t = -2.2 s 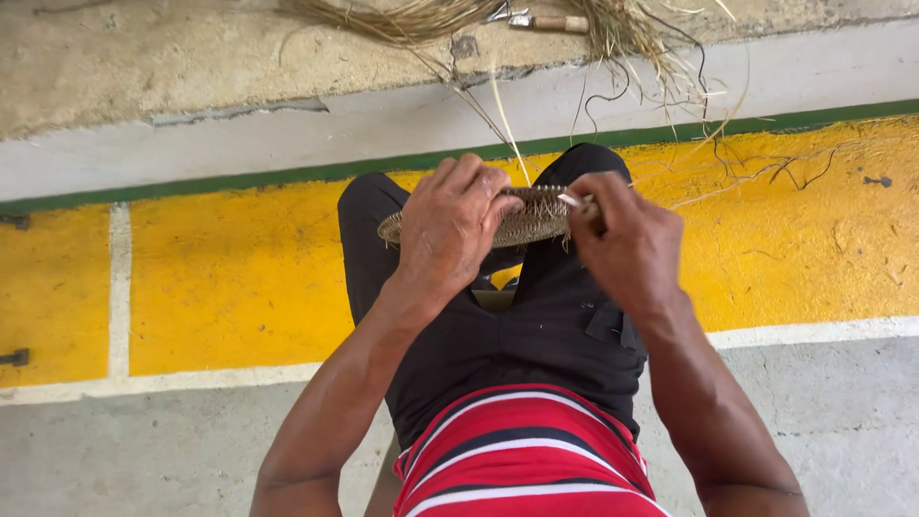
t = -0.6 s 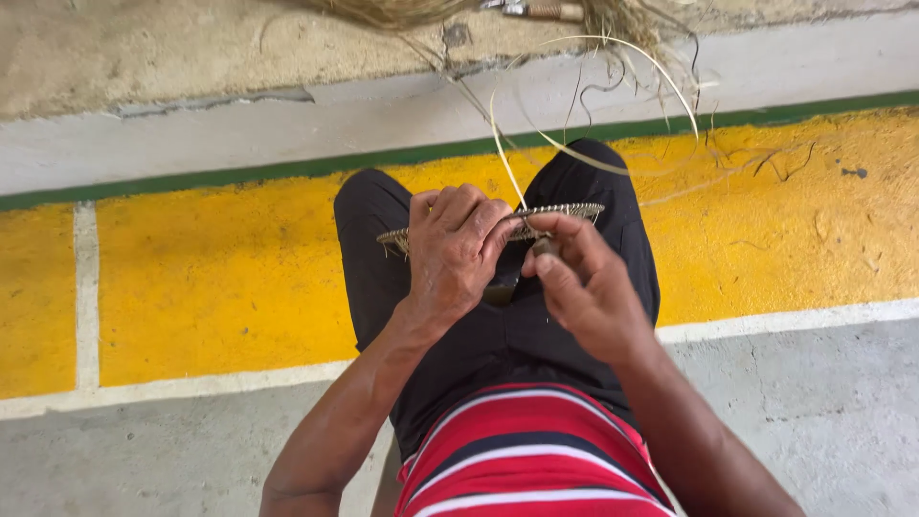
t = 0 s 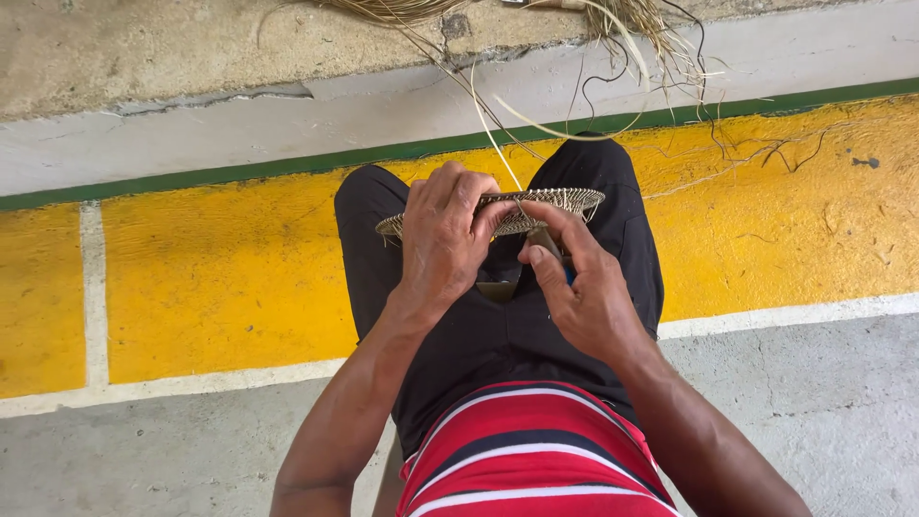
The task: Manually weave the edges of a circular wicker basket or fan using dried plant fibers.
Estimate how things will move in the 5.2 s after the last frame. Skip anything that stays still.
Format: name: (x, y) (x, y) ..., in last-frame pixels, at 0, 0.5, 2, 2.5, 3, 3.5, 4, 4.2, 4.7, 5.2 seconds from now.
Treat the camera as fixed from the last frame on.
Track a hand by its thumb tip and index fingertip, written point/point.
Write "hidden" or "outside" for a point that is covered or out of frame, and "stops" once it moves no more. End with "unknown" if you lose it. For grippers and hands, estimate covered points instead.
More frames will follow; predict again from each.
blue-handled awl: (551, 250) (548, 241) (553, 238) (548, 231) (545, 239) (544, 238) (535, 227) (536, 230) (541, 243) (540, 241)
long pale fiber strand: (560, 135) (548, 140) (565, 128) (566, 155) (569, 154) (566, 131) (541, 94) (558, 129) (572, 141) (590, 146)
left hand: (513, 206)/(491, 190) (510, 205)/(491, 186) (510, 201)/(495, 187) (500, 199)/(499, 190) (504, 211)/(497, 194) (509, 207)/(497, 190) (502, 190)/(490, 178) (505, 200)/(493, 185) (510, 212)/(499, 196) (507, 209)/(492, 195)
right hand: (533, 251)/(527, 206) (541, 245)/(532, 198) (550, 227)/(532, 193) (546, 236)/(533, 198) (536, 247)/(526, 202) (536, 246)/(527, 202) (526, 233)/(516, 187) (527, 239)/(517, 195) (536, 251)/(529, 209) (530, 251)/(521, 203)

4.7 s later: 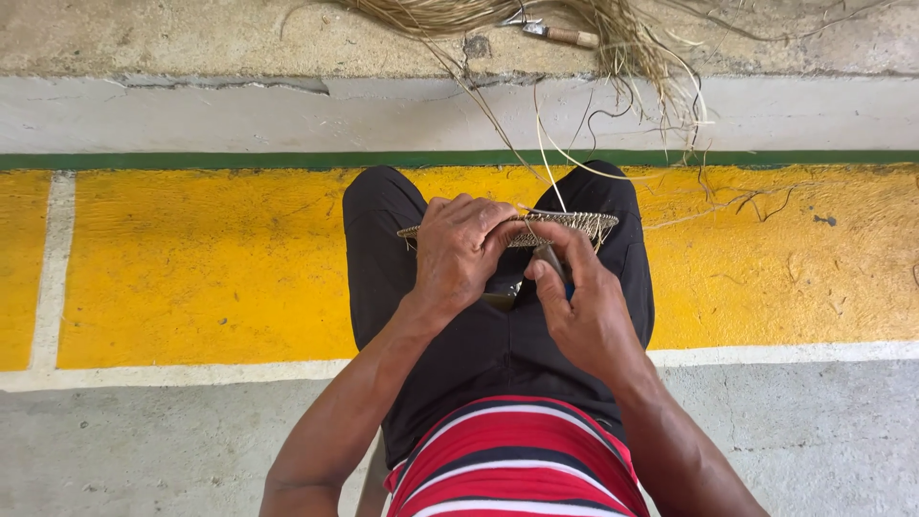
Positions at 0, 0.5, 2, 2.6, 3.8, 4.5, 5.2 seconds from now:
round woven wicker basket: (508, 230) (511, 227) (512, 225) (513, 226) (528, 189) (521, 207) (535, 240)
blue-handled awl: (549, 260) (549, 257) (534, 246) (526, 250) (623, 197) (590, 188) (558, 282)
long pale fiber strand: (586, 168) (602, 175) (570, 181) (571, 180) (519, 46) (519, 69) (588, 216)
left hand: (521, 227)/(513, 211) (519, 224)/(506, 209) (498, 223)/(496, 203) (496, 220)/(492, 204) (486, 151)/(469, 149) (515, 177)/(506, 160) (538, 242)/(536, 229)
right hand: (543, 267)/(540, 227) (538, 266)/(534, 220) (526, 254)/(521, 217) (516, 257)/(512, 216) (604, 190)/(624, 148) (574, 187)/(587, 169) (560, 289)/(557, 252)

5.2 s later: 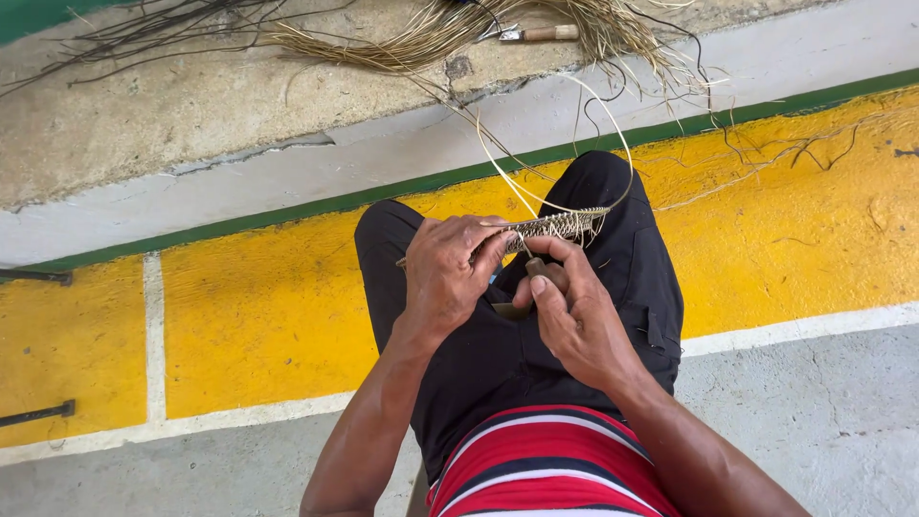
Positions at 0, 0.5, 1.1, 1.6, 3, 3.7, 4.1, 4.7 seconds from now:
round woven wicker basket: (505, 238) (510, 245) (508, 239) (498, 205) (500, 240) (467, 218) (473, 222) (463, 222)
blue-handled awl: (543, 274) (545, 288) (559, 303) (567, 394) stops
long pale fiber strand: (553, 204) (568, 195) (565, 199) (452, 90) (517, 164) (550, 122) (557, 169) (499, 113)
left hand: (509, 240)/(505, 227) (517, 253)/(512, 238) (512, 235)/(506, 222) (473, 163)/(468, 151) (476, 224)/(464, 209) (484, 173)/(478, 171) (490, 169)/(488, 164) (484, 159)/(491, 157)
right hand: (538, 281)/(533, 245) (539, 297)/(532, 259) (557, 294)/(541, 257) (577, 319)/(576, 303) (515, 228)/(524, 213) (492, 117)/(504, 123) (494, 111)/(507, 121) (774, 20)/outside

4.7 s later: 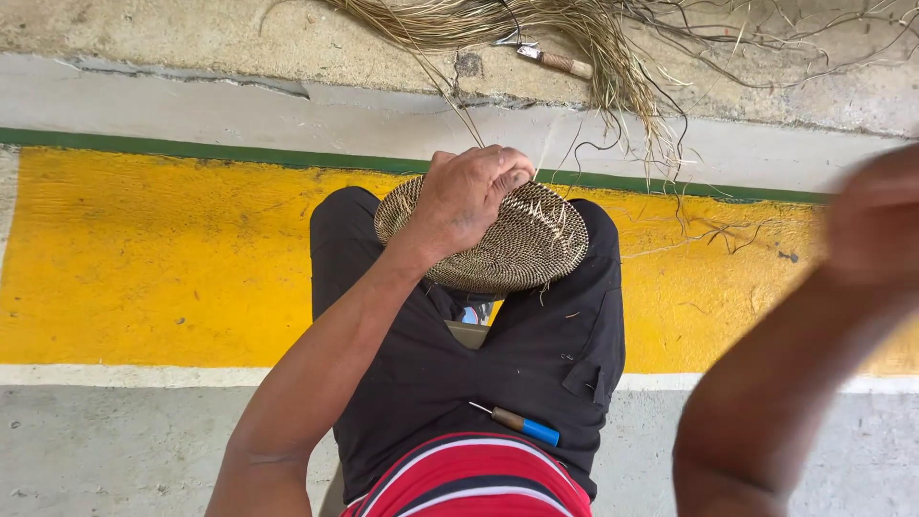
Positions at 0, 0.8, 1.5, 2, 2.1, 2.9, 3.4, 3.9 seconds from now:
round woven wicker basket: (482, 234) (485, 238) (486, 245) (486, 247) (487, 246) (497, 252) (508, 252) (510, 242)
long pale fiber strand: (553, 136) (497, 114) (571, 30) (684, 70) (704, 76) (598, 395) (609, 348) (571, 350)
left hand: (526, 179)/(530, 177) (533, 179)/(526, 184) (511, 214)/(529, 196) (508, 217)/(531, 196) (507, 219)/(533, 196) (509, 245)/(539, 215) (511, 250)/(549, 228) (513, 232)/(547, 219)
right hand: (844, 157)/(844, 131) (675, 275)/(659, 276) (541, 236)/(549, 233) (537, 235)/(548, 233) (536, 235)/(545, 231) (551, 244)/(546, 225) (544, 124)/(541, 136) (548, 156)/(538, 161)

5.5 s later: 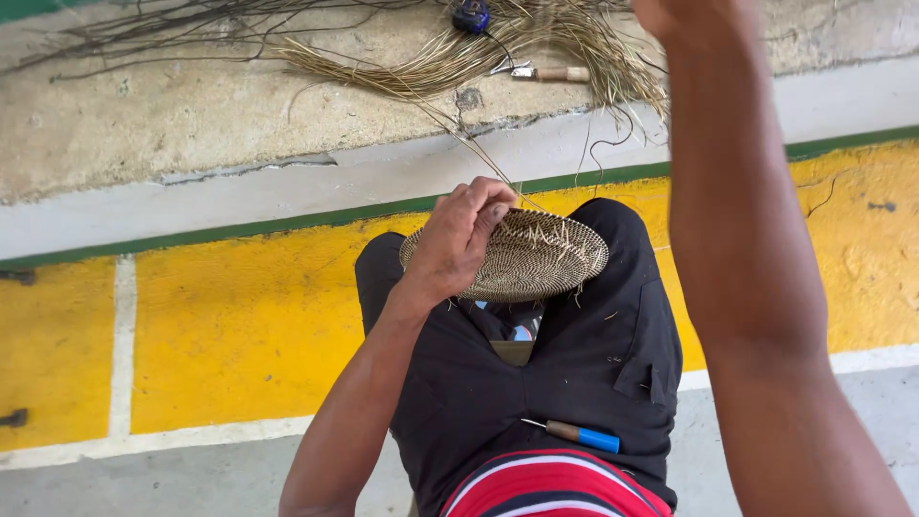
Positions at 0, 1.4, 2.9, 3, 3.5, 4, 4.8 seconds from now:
long pale fiber strand: (534, 203) (580, 60) (611, 449) (626, 415) (636, 427) (597, 317) (611, 166)
left hand: (506, 208)/(508, 201) (488, 214)/(495, 202) (493, 245)/(513, 221) (495, 244)/(514, 219) (494, 251)/(516, 222) (498, 233)/(513, 219) (501, 224)/(516, 211)
right hand: outside/(642, 4) (542, 228)/(546, 223) (514, 220)/(509, 220) (515, 157)/(509, 170) (511, 234)/(504, 233) (508, 197)/(486, 188) (513, 179)/(504, 182)

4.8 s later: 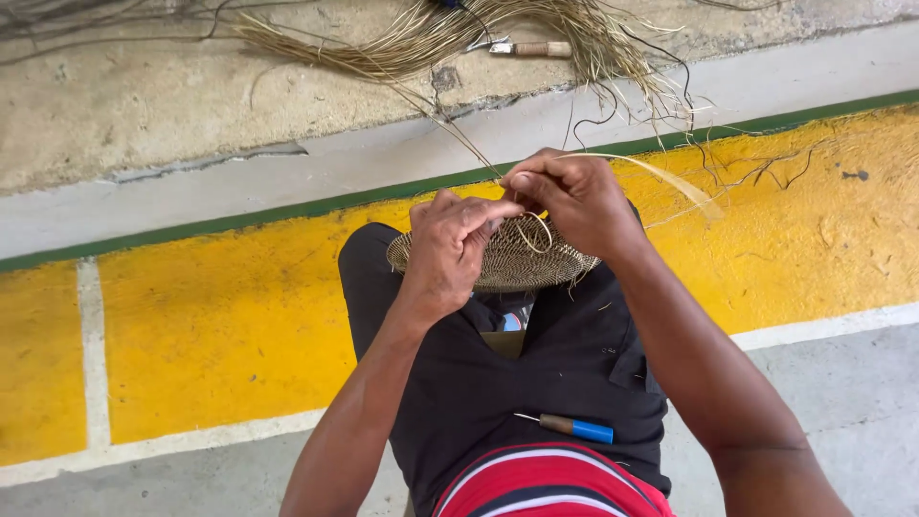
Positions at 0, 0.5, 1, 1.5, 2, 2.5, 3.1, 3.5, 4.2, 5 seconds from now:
long pale fiber strand: (617, 158) (487, 151) (497, 183) (510, 225) (520, 95) (505, 49) (561, 355) (544, 353) (547, 342) (511, 229)
left hand: (504, 221)/(519, 208) (505, 216)/(520, 210) (493, 194)/(496, 187) (484, 185)/(503, 186) (487, 216)/(491, 200) (481, 221)/(485, 205) (489, 238)/(501, 222) (491, 242)/(507, 219) (492, 233)/(515, 218) (491, 227)/(508, 214)
right hand: (515, 173)/(505, 176) outside/(415, 3) unknown

